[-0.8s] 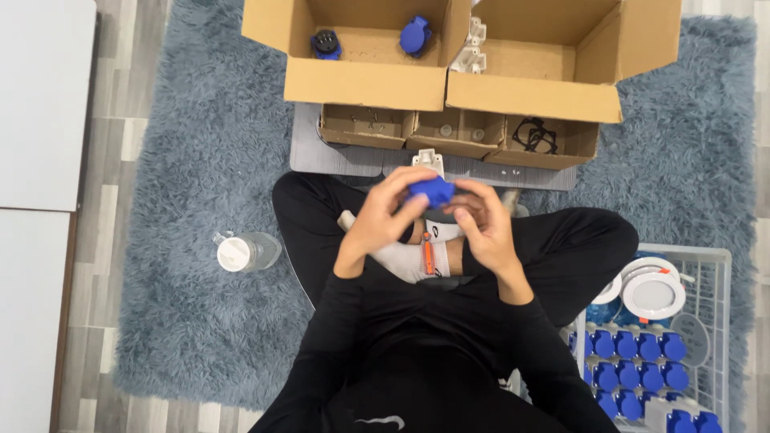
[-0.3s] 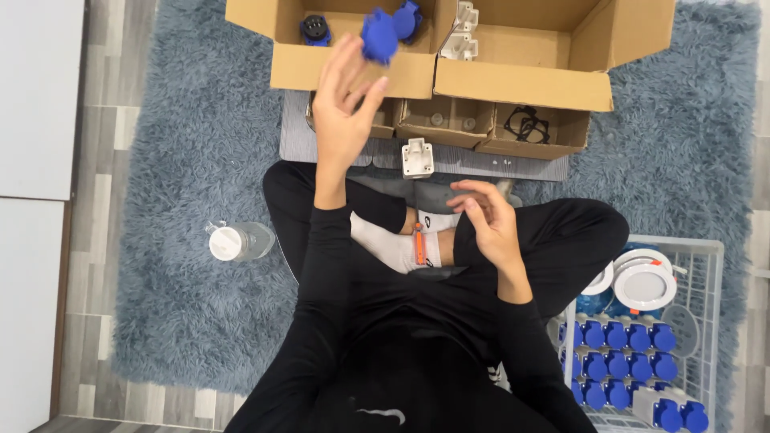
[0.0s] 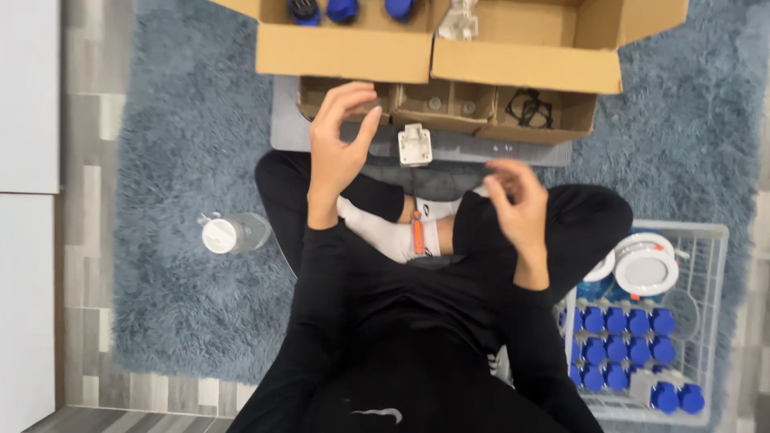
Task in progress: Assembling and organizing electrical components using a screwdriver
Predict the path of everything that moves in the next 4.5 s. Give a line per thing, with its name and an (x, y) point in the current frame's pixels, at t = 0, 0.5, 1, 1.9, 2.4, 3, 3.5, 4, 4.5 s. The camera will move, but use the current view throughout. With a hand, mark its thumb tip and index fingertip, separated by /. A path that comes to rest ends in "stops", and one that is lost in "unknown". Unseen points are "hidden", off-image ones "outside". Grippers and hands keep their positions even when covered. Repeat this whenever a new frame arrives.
white plastic socket housing: (414, 146) (414, 146) (420, 151) (410, 158) (410, 158) (416, 161) (414, 163) (411, 165) (409, 169)
left hand: (378, 115)/(375, 97) (424, 179)/(402, 131) (422, 175)/(412, 134) (427, 181)/(415, 139) (431, 181)/(414, 141) (431, 184)/(411, 147) (430, 182)/(419, 146) stops
right hand: (485, 182)/(491, 163) (492, 167)/(502, 150) (476, 173)/(478, 169) (412, 156)/(408, 154) (410, 160)/(407, 158) (424, 161)/(421, 157) (421, 153)/(418, 150) (418, 155)/(415, 152) (416, 159)/(413, 157)

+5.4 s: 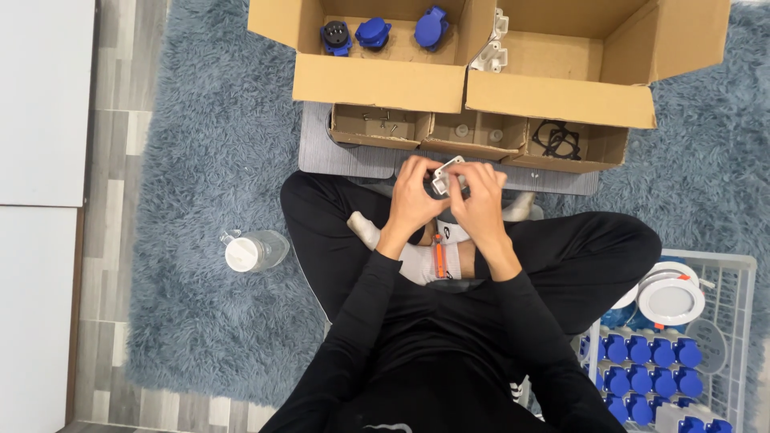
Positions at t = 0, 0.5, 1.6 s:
right hand: (450, 175)/(446, 171) (463, 176)/(461, 173) (452, 173)/(447, 169)

